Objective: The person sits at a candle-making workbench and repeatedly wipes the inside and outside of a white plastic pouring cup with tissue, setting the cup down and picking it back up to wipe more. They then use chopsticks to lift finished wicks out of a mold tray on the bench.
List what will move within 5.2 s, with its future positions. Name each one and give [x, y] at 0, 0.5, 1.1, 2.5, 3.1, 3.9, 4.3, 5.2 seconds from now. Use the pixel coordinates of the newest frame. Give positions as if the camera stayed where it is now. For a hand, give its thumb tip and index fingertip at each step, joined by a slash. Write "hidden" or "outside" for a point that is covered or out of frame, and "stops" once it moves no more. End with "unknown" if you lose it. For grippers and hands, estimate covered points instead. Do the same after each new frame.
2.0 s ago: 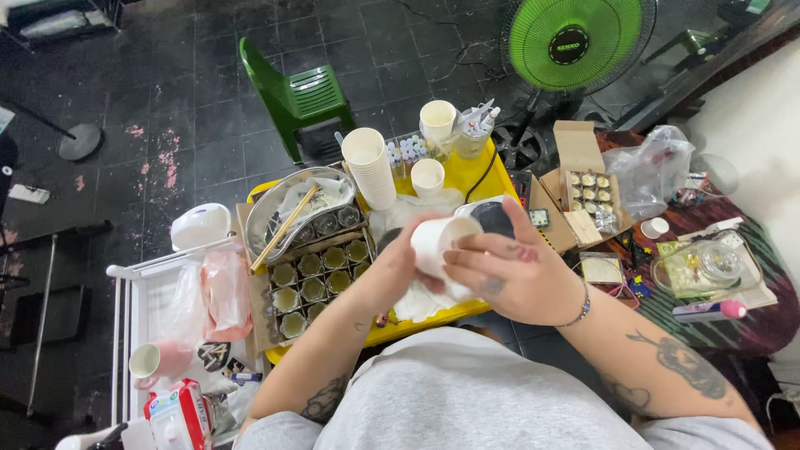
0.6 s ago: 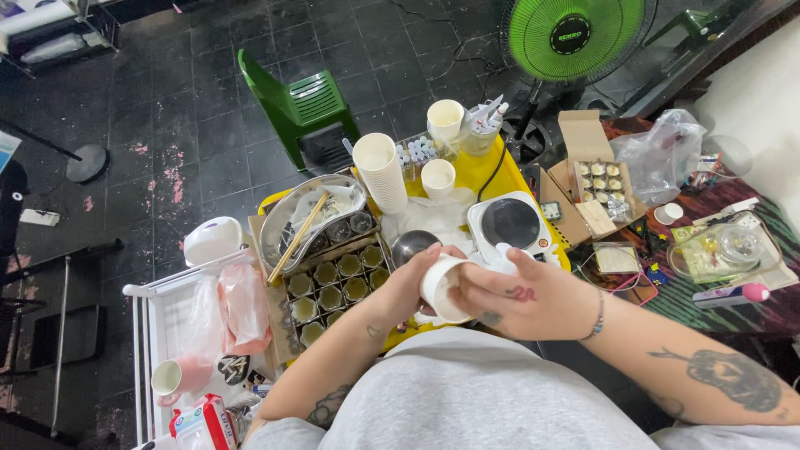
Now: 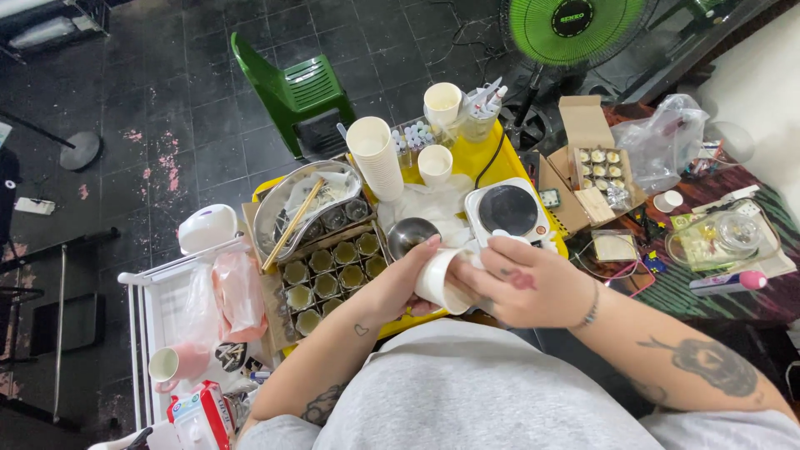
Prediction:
white paper cup: [445, 279] [441, 269] [440, 271] [461, 230] [499, 207] [526, 215] [533, 229] [539, 254]
crumpled white tissue: hidden hidden [463, 249] [549, 199] [526, 225] [532, 205] [485, 203] hidden
left hand: [433, 237]/[458, 275] [419, 234]/[446, 252] [418, 231]/[451, 261] [440, 253]/[440, 211] [506, 248]/[505, 238] [509, 249]/[508, 247] [520, 271]/[510, 270] [529, 295]/[536, 286]
right hand: [493, 288]/[463, 260] [470, 300]/[455, 297] [476, 285]/[469, 282] [576, 197]/[604, 195] [529, 246]/[536, 240] [525, 251]/[533, 227] [539, 272]/[499, 207] [551, 278]/[497, 227]

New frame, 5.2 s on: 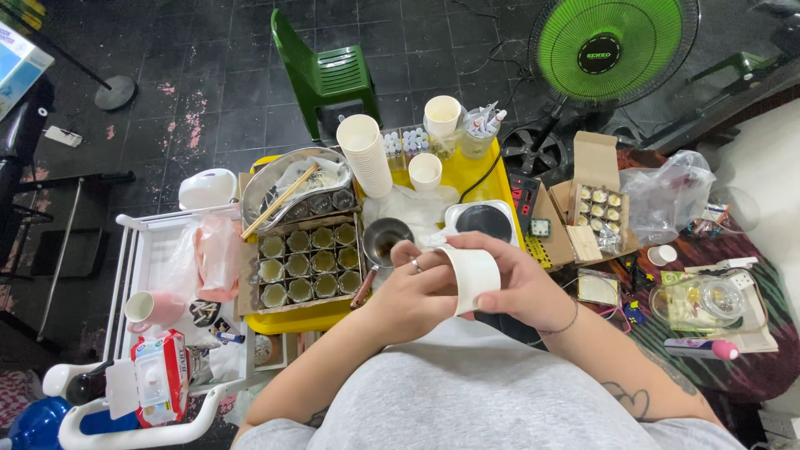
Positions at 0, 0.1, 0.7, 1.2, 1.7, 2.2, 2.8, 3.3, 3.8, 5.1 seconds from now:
white paper cup: [469, 278] [470, 274] [440, 233] [351, 120] [360, 134] stops
white paper cup: [425, 170] [425, 170] [425, 170] [425, 170] [425, 170] [424, 166] [432, 164] [422, 231] [447, 223] [449, 246]
crumpled white tissue: hidden hidden [518, 247] [538, 272] [543, 275] [547, 288] [538, 274] hidden hidden [487, 272]
left hand: [462, 314]/[468, 308] [450, 305]/[461, 302] [439, 266]/[446, 240] [359, 145]/[361, 146] [423, 180]/[424, 163] [419, 186]/[424, 187] [434, 178]/[425, 175] [435, 248]/[420, 217] [448, 246]/[450, 197] [460, 273]/[436, 193]
right hand: [478, 302]/[449, 243] [487, 284]/[444, 247] [515, 308]/[523, 237] [552, 284]/[548, 255] [560, 282]/[553, 256] [564, 292]/[555, 270] [545, 284]/[549, 264] [468, 321]/[482, 246] [448, 298]/[451, 253] [509, 270]/[510, 265]

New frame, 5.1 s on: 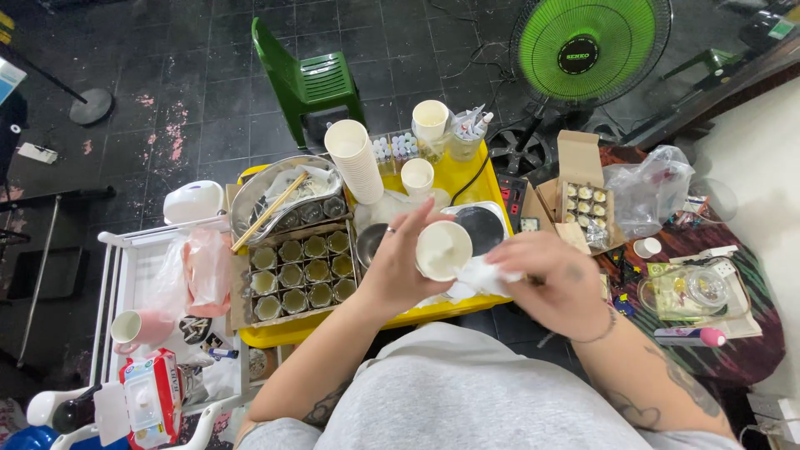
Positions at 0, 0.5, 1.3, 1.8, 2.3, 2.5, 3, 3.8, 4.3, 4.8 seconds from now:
white paper cup: [442, 250] [452, 266] [449, 264] [448, 268] [450, 278] [454, 258] [442, 260] [436, 238] [455, 252] [444, 259]
crumpled white tissue: [482, 275] [467, 266] [446, 254] [446, 265] [446, 276] hidden hidden hidden hidden hidden
left hand: [455, 277]/[428, 198] [464, 292]/[463, 233] [466, 297]/[464, 218] [455, 259]/[465, 228] [453, 314]/[464, 212] [462, 309]/[457, 217] [417, 215]/[454, 229] [415, 243]/[422, 209] [427, 228]/[459, 245] [412, 230]/[443, 230]
right hand: [504, 272]/[505, 268] [462, 282]/[437, 270] [474, 279]/[457, 276] [450, 272]/[446, 255] [482, 297]/[456, 287] [485, 281]/[466, 279] [453, 297]/[428, 276] [447, 315]/[436, 263] [477, 279]/[459, 279] [465, 283]/[431, 281]

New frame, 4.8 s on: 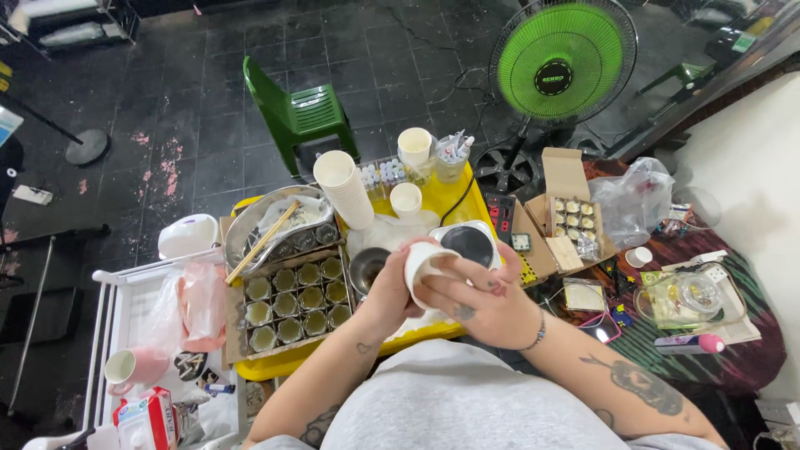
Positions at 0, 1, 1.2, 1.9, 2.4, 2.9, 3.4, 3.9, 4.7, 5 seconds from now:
white paper cup: [429, 271] [429, 254] [427, 270] [441, 279] [444, 272] [438, 251] [434, 255] [440, 250] [443, 271] [440, 259]
crumpled white tissue: hidden hidden hidden [453, 290] [465, 260] [475, 236] [469, 266] [468, 243] [459, 293] [469, 274]
left hand: [396, 245]/[427, 243] [434, 284]/[416, 231] [393, 247]/[428, 239] [417, 247]/[445, 261] [424, 251]/[443, 252] [432, 261]/[420, 238] [452, 284]/[413, 239] [444, 280]/[445, 262] [421, 252]/[440, 252] [444, 280]/[425, 236]
right hand: [448, 293]/[415, 292] [437, 292]/[434, 276] [440, 295]/[416, 293] [476, 310]/[463, 294] [460, 295]/[448, 286] [492, 255]/[490, 241] [475, 287]/[483, 288] [485, 253]/[469, 242] [469, 312]/[453, 305] [469, 293]/[464, 288]

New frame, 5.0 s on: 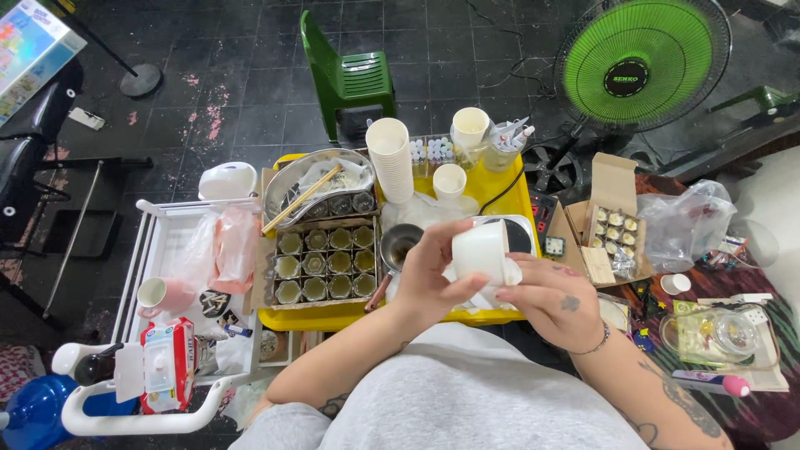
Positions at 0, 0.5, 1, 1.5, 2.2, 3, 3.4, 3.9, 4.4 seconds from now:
white paper cup: [481, 252] [495, 250] [483, 263] [485, 255] [488, 252] [492, 258] [487, 271] [449, 222] [385, 135]
crumpled white tissue: [510, 274] [527, 278] [502, 289] [519, 285] [522, 276] [522, 282] [523, 282] [537, 252] [571, 270]
left hand: [482, 275]/[468, 226] [498, 289]/[495, 251] [465, 240]/[479, 247] [491, 284]/[470, 228] [487, 285]/[475, 225] [487, 296]/[470, 245] [488, 324]/[472, 232] [458, 249]/[440, 213] [406, 159]/[380, 128]
right hand: [506, 292]/[503, 287] [518, 304]/[526, 265] [516, 301]/[505, 281] [515, 285]/[527, 279] [519, 281]/[536, 278] [530, 283]/[541, 287] [525, 290]/[535, 289] [555, 265]/[573, 264] [586, 280]/[599, 282]

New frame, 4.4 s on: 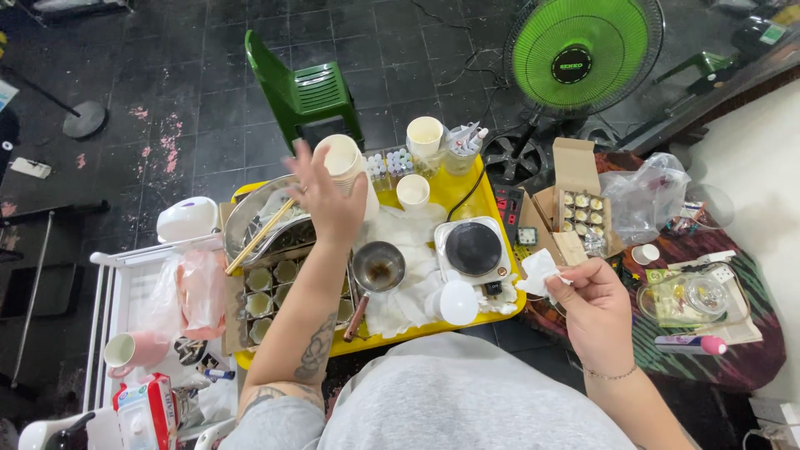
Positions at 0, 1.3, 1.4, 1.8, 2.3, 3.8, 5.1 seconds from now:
white paper cup: [412, 191] [415, 167] [421, 171] [454, 263] [464, 285] [457, 296] [465, 313]
crumpled white tissue: [540, 271] [543, 276] [547, 261] [462, 252] [476, 243] [476, 312] hidden
left hand: [363, 178]/[332, 151] [426, 187]/[412, 184] [427, 184]/[412, 187] [456, 273]/[461, 266] [467, 318]/[460, 305] [451, 316]/[453, 297] [454, 351]/[448, 336]
right hand: [556, 280]/[568, 280] [558, 283]/[567, 281] [561, 271]/[571, 265] [481, 260]/[483, 243] [486, 267]/[469, 250] [455, 318]/[461, 283] [472, 337]/[450, 270]

